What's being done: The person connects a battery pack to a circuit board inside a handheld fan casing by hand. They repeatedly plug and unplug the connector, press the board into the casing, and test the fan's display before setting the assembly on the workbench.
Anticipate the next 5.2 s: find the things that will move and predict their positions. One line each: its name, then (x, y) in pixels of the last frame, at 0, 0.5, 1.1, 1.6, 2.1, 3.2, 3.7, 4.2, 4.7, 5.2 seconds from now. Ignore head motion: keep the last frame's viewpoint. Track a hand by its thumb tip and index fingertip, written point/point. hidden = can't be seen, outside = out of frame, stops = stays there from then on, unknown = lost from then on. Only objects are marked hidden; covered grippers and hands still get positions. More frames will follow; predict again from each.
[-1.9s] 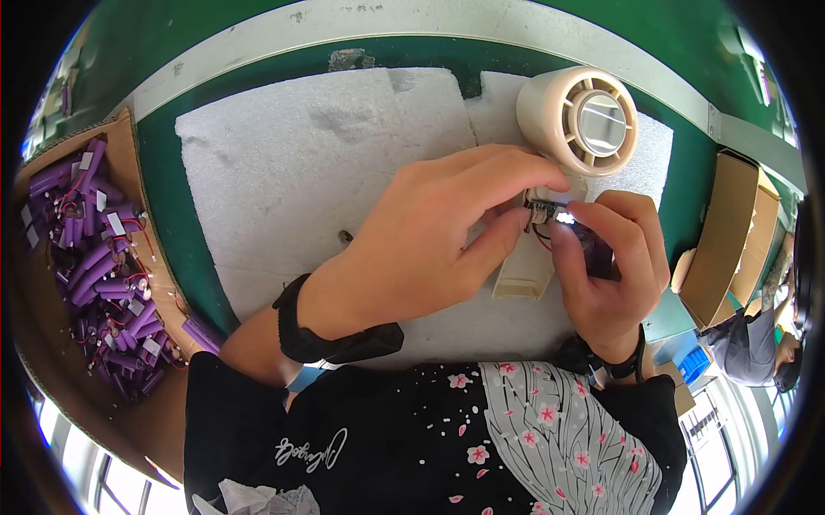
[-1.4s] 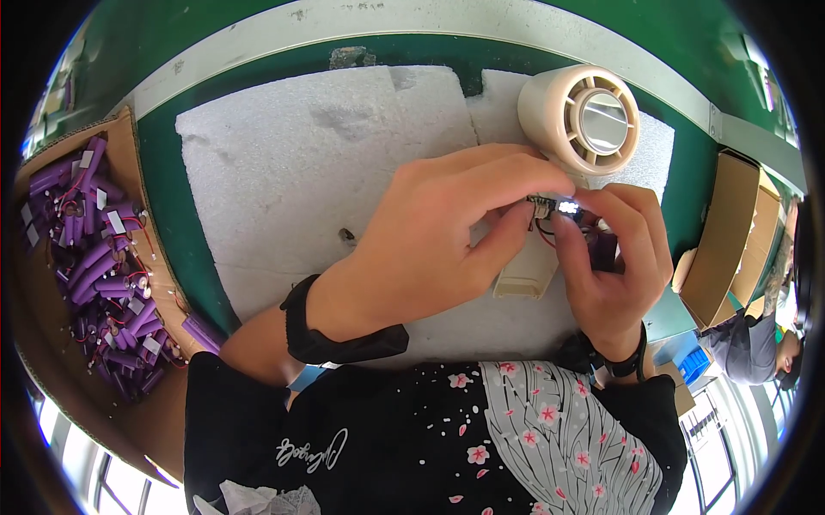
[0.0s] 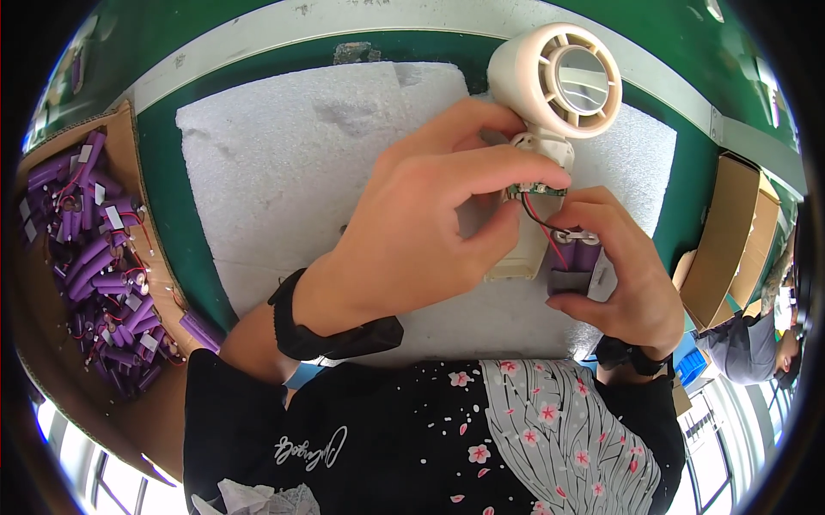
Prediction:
cream handheld fan casing: (548, 118) (532, 105) (530, 106) stops
purple battery pack: (571, 267) (610, 269) (630, 282) (533, 265) (530, 247) (526, 240) (528, 232) (532, 237) (526, 232) (526, 216)
small green circuit board: (535, 189) (529, 173) (535, 177) (542, 172) (543, 172) (542, 178) (538, 174) (534, 174) (533, 176) (530, 166)
left hand: (497, 197)/(553, 180) (484, 192)/(540, 160) (495, 191)/(541, 158) (485, 189)/(538, 160) (479, 192)/(538, 166) (484, 192)/(537, 160) (491, 219)/(536, 154) (493, 221)/(539, 155) (494, 222)/(542, 157) (499, 212)/(542, 152)
right hand: (559, 302)/(558, 231) (581, 335)/(584, 199) (627, 385)/(596, 169) (537, 299)/(543, 226) (532, 286)/(545, 218) (530, 277)/(535, 228) (521, 267)/(550, 250) (518, 272)/(564, 254) (510, 270)/(558, 256) (515, 261)/(551, 234)

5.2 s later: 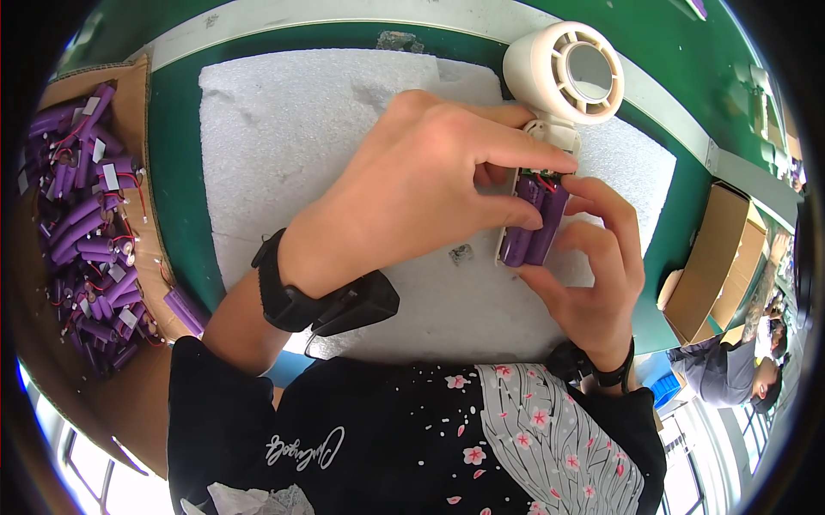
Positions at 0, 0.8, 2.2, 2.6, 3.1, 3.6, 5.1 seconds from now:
cream handheld fan casing: (556, 116) (567, 153) outside stops
purple battery pack: (532, 223) (539, 263) (700, 34) stops
cream handheld fan casing: hidden hidden hidden hidden (779, 185) hidden (472, 110)
purple battery pack: (186, 310) (186, 310) (186, 310) (186, 310) (186, 310) (177, 278) (593, 203)
left hand: (512, 215)/(561, 162) (529, 239)/(567, 198) (448, 101)/(460, 87) (459, 107)/(474, 92) (429, 120)/(444, 89) (192, 262)/(160, 249) (478, 206)/(495, 184)
right hand: (519, 264)/(560, 239) (540, 232)/(559, 219) (780, 161)/(781, 161) (752, 129)/(754, 130) unknown

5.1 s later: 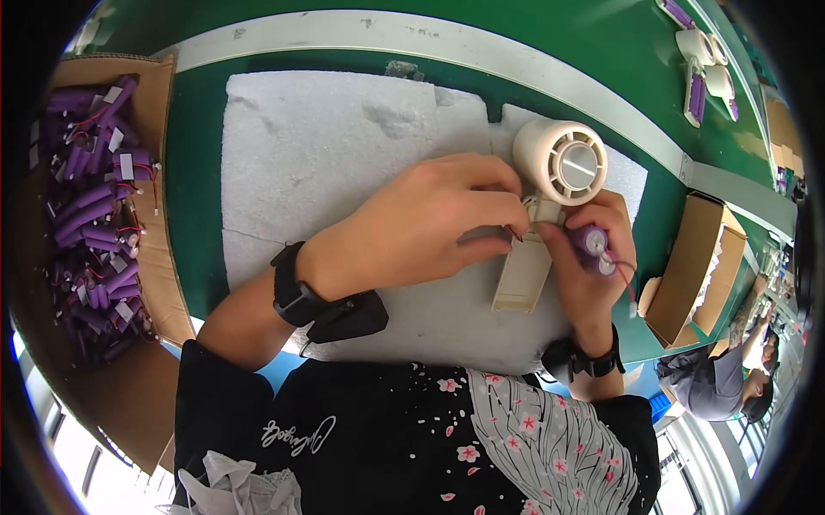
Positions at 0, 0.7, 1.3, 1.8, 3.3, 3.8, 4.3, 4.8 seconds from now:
purple battery pack: (593, 247) (552, 291) (561, 287) (559, 276) (568, 266) (571, 269) (573, 246) (569, 247)
small green circuit board: (526, 219) (497, 239) (499, 221) (503, 229) (497, 220) stops
left hand: (499, 246)/(519, 229) (494, 254)/(522, 239) (464, 229)/(494, 246) (480, 247)/(514, 244) (501, 247)/(513, 225) (489, 235)/(512, 224) (480, 248)/(522, 216) (475, 241)/(512, 219)
right hand: (541, 226)/(569, 225) (516, 259)/(531, 257) (510, 270)/(535, 257) (600, 237)/(566, 253) (519, 242)/(525, 228) (520, 245)/(527, 226) (517, 250)/(519, 227) (507, 251)/(511, 232)

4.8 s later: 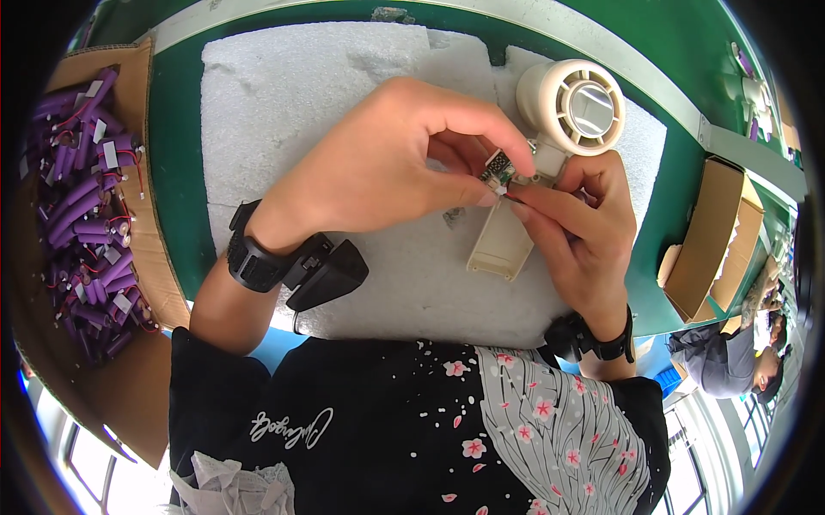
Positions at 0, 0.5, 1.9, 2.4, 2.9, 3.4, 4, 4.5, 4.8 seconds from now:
purple battery pack: (585, 206) hidden (580, 228) (583, 220) stops
small green circuit board: (503, 171) (519, 171) (545, 191) (550, 185) stops
left hand: (479, 198)/(520, 171) (487, 196)/(527, 183) (495, 191)/(555, 166) (499, 190)/(546, 165) (499, 187)/(536, 168) (501, 187)/(536, 172) stops
right hand: (516, 210)/(519, 187) (523, 212)/(525, 187) (529, 205)/(564, 168) (533, 201)/(569, 169) stops

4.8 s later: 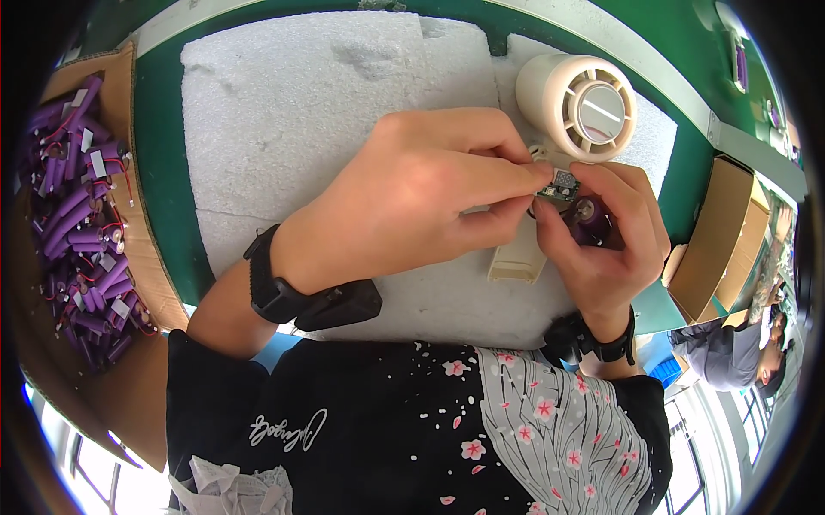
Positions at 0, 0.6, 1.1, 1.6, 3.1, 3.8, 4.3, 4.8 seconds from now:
cream handheld fan casing: (565, 139) (563, 138) (565, 139) (567, 139) (565, 138) (564, 139) (566, 142) (541, 98)
purple battery pack: (590, 220) (589, 218) (590, 220) (598, 221) (602, 230) (604, 222) (586, 248) (594, 217)
small green circuit board: (558, 185) (558, 184) (560, 185) (562, 181) (548, 193) (551, 194) (544, 200) (527, 147)
left hand: (505, 191)/(545, 174) (505, 191)/(545, 175) (510, 187)/(546, 172) (514, 192)/(554, 169) (513, 210)/(559, 171) (517, 191)/(559, 187) (516, 202)/(565, 191) (487, 164)/(542, 147)
right hand: (537, 198)/(574, 162) (537, 198)/(573, 160) (538, 194)/(574, 157) (542, 196)/(577, 160) (560, 204)/(575, 182) (560, 199)/(579, 181) (552, 271)/(570, 194) (587, 247)/(581, 160)

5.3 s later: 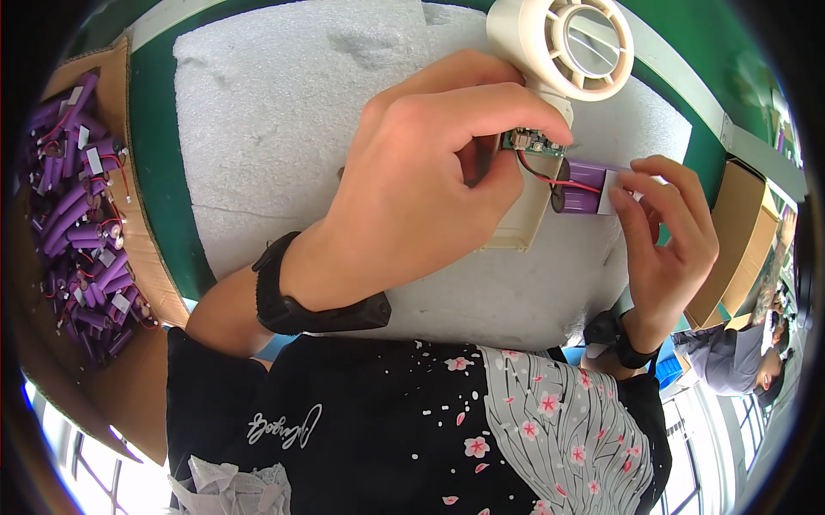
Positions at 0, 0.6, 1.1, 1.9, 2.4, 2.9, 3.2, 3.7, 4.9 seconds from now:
cream handheld fan casing: (552, 90) (555, 93) (556, 93) (557, 94) (558, 93) (570, 99) (557, 95) (561, 98) (552, 98)
purple battery pack: (590, 188) (587, 189) (586, 187) (583, 187) (583, 187) (601, 193) (590, 187) (589, 189) (595, 276)
small green circuit board: (534, 140) (536, 145) (538, 146) (539, 146) (540, 144) (551, 149) (539, 146) (553, 153) (556, 157)
white tape backing paper: (607, 192) (607, 193) (607, 192) (605, 192) (608, 191) (641, 203) (765, 242) (699, 182) (699, 182)
left hand: (484, 153)/(549, 139) (488, 156)/(555, 138) (494, 152)/(557, 137) (495, 152)/(555, 140) (498, 149)/(554, 140) (509, 150)/(567, 142) (499, 150)/(561, 139) (497, 153)/(568, 143) (504, 174)/(560, 133)
right hand: (619, 190)/(629, 171) (609, 217)/(617, 190) (611, 217)/(614, 200) (613, 217)/(619, 208) (619, 218)/(623, 213) (657, 227)/(661, 221) (765, 261)/(765, 247) (576, 217)/(590, 163) (577, 360)/(586, 204)

